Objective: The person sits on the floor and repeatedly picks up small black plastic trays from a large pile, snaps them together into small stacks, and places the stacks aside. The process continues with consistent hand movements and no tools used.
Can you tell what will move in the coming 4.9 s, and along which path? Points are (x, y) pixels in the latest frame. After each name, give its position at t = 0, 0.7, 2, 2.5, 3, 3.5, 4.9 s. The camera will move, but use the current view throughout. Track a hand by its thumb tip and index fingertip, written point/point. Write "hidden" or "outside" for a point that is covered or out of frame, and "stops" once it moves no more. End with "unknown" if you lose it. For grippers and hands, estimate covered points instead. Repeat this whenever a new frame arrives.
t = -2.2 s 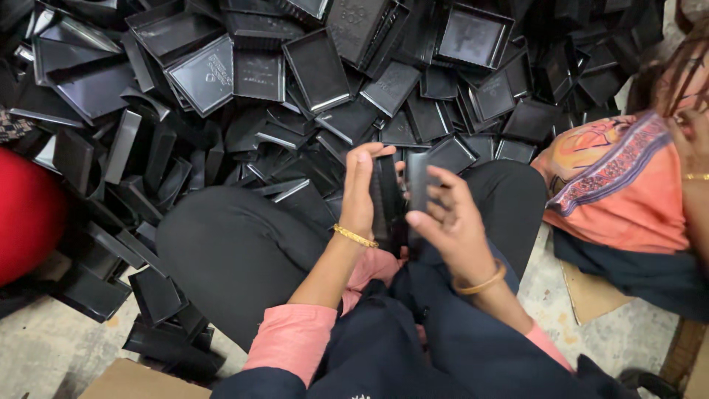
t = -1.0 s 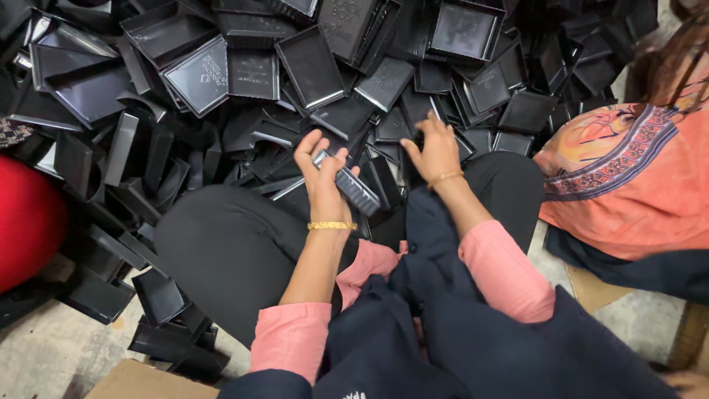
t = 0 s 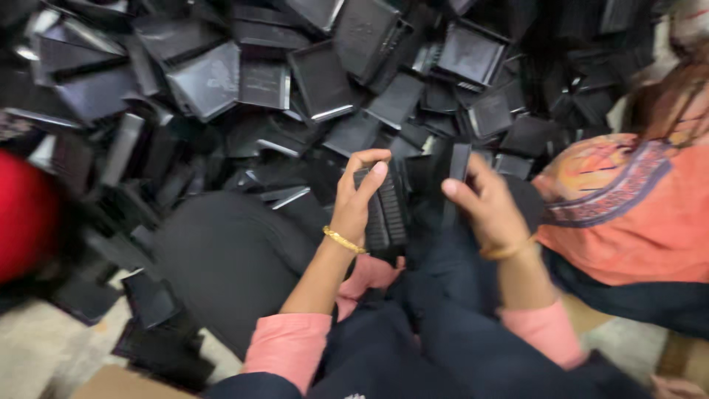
stack of black plastic trays: hidden hidden hidden (331, 189) (374, 197) (386, 208) (375, 173)
left hand: (381, 168)/(386, 159) (361, 155)/(367, 147) (337, 153)/(352, 151) (313, 161)/(307, 148) (344, 158)/(371, 155) (356, 162)/(385, 154) (353, 144)/(341, 138)
right hand: (432, 184)/(437, 155) (384, 244)/(410, 193) (391, 169)/(405, 161) (347, 177)/(393, 136) (427, 202)/(448, 163) (392, 243)/(403, 203) (395, 208)/(411, 192)

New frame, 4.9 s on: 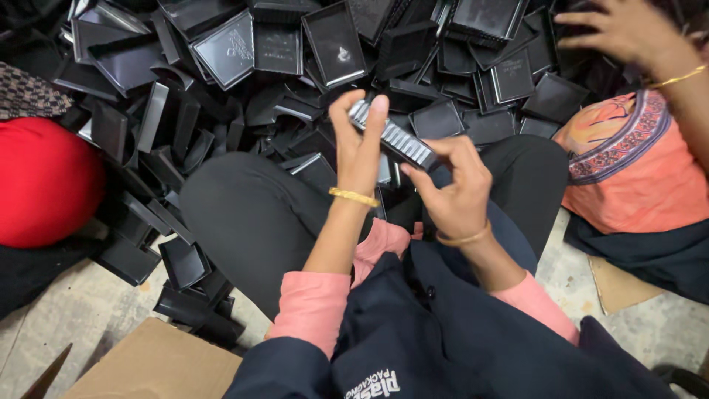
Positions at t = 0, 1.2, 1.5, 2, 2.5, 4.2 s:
stack of black plastic trays: (392, 137) (353, 152) (394, 170) (400, 160) (399, 160) hidden
black plastic tray: hidden hidden (429, 126) (419, 145) hidden hidden
left hand: (369, 108)/(357, 103) (314, 131)/(332, 112) (399, 143)/(381, 118) (402, 144)/(368, 98) (386, 138)/(373, 125) unknown
right hand: (413, 174)/(429, 156) (400, 185)/(393, 165) (434, 153)/(439, 127) (428, 175)/(438, 141) (411, 201)/(440, 147) (374, 179)/(377, 155)

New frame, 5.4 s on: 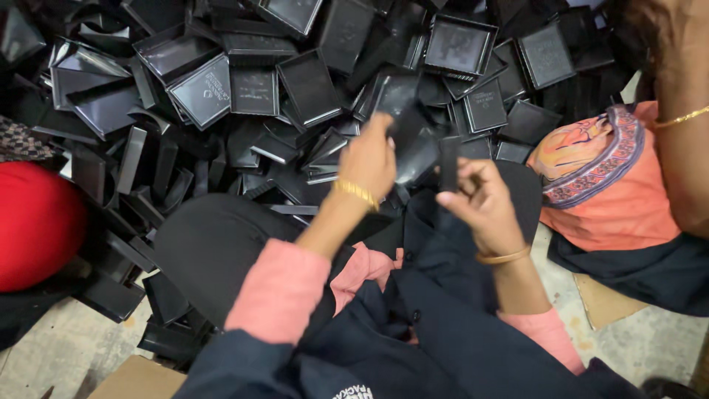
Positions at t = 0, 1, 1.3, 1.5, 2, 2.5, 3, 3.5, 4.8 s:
stack of black plastic trays: (449, 164) (403, 210) (390, 192) (362, 167) (384, 183) (395, 198) (406, 204) (409, 208) (569, 302)
black plastic tray: hidden hidden hidden hidden hidden (452, 178) (450, 205) hidden hidden
left hand: (388, 151)/(385, 126) (384, 152)/(379, 170) (357, 147)/(358, 157) (343, 142)/(328, 131) (376, 150)/(366, 129) (382, 160)/(393, 146) (392, 174)/(404, 149) (408, 187)/(409, 153) (406, 187)/(414, 177)
right hand: (444, 203)/(462, 180) (409, 229)/(399, 209) (401, 206)/(417, 185) (399, 171)/(404, 150) (413, 164)/(406, 154) (448, 163)/(452, 137) (445, 184)/(430, 162) (407, 202)/(428, 152) (579, 318)/(596, 294)

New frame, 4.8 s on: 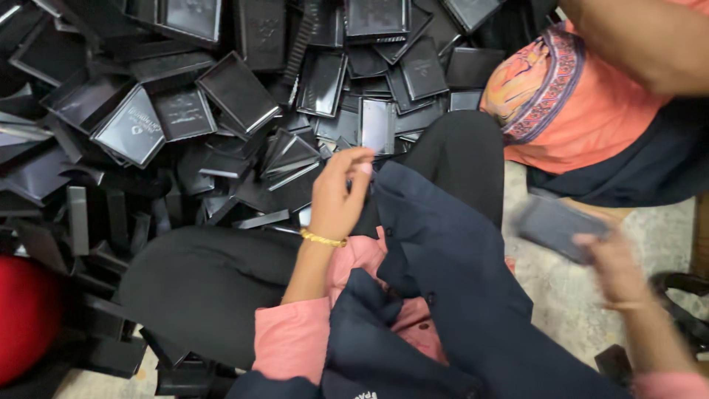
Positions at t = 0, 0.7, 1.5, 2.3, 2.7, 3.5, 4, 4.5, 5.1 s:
stack of black plastic trays: hidden hidden (337, 165) (345, 163) (350, 168) (305, 166) (334, 170) (347, 181) (358, 178)
black plastic tray: hidden hidden hidden hidden hidden hidden (377, 121) (374, 144) hidden
left hand: (367, 164)/(373, 151) (359, 158)/(365, 151) (331, 146)/(307, 113) (293, 135)/(329, 110) (307, 135)/(341, 123) (301, 146)/(280, 132) (316, 139)/(319, 126) (334, 141)/(344, 131) (334, 143)/(338, 133)
right hand: (572, 241)/(583, 214) (489, 151)/(494, 150) (409, 93)/(430, 67) (388, 118)/(402, 71) (361, 196)/(360, 156) (372, 126)/(374, 112) (385, 112)/(382, 106) (374, 177)/(384, 138) (359, 201)/(369, 151)

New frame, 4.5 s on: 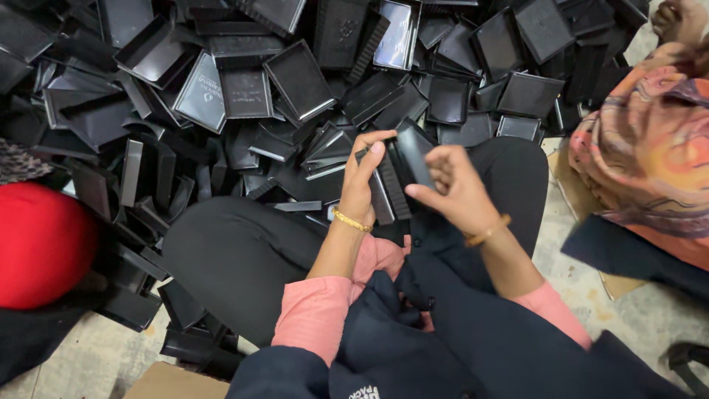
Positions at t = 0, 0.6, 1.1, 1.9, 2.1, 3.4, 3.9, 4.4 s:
stack of black plastic trays: (384, 186) (396, 185) (412, 185) (353, 176) (402, 200) (404, 203) (411, 207) (414, 209)
black plastic tray: hidden hidden hidden (409, 160) (434, 171) (437, 179) hidden hidden
left hand: (380, 145)/(391, 137) (379, 147)/(384, 138) (368, 145)/(388, 143) (333, 138)/(336, 117) (403, 163)/(400, 138) (400, 179)/(404, 150) (413, 192)/(415, 163) (418, 189)/(417, 165)
right hand: (410, 187)/(427, 150) (393, 208)/(412, 161) (400, 214)/(418, 168) (427, 142)/(424, 134) (423, 151)/(414, 135) (439, 189)/(445, 145) (441, 214)/(446, 162) (434, 211)/(433, 171)

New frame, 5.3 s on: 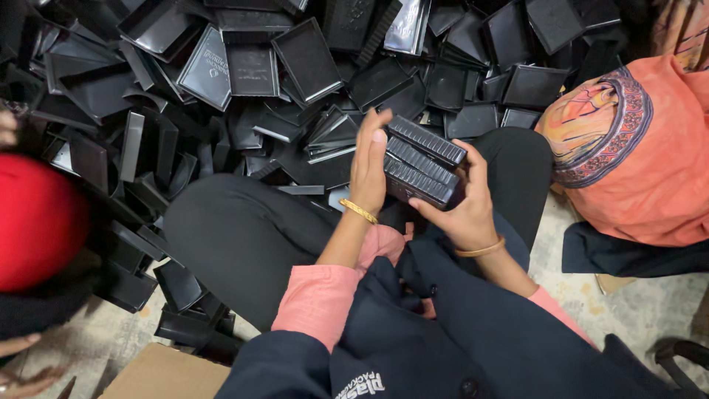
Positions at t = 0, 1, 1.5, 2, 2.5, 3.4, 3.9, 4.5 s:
stack of black plastic trays: hidden hidden hidden (313, 71) (377, 158) (376, 153) (368, 163) (324, 126)
black plastic tray: hidden hidden hidden (401, 94) (417, 131) hidden hidden hidden
left hand: (376, 132)/(388, 121) (382, 145)/(389, 137) (305, 58)/(291, 44) (330, 104)/(335, 85) (363, 126)/(371, 100) (312, 111)/(366, 107) (340, 110)/(368, 116) (312, 107)/(288, 93)
right hand: (414, 200)/(460, 140) (619, 320)/(644, 320) (562, 217)/(565, 217) (430, 113)/(436, 78) (410, 160)/(425, 142) (375, 185)/(400, 119) (378, 187)/(372, 149) (350, 117)/(352, 84)

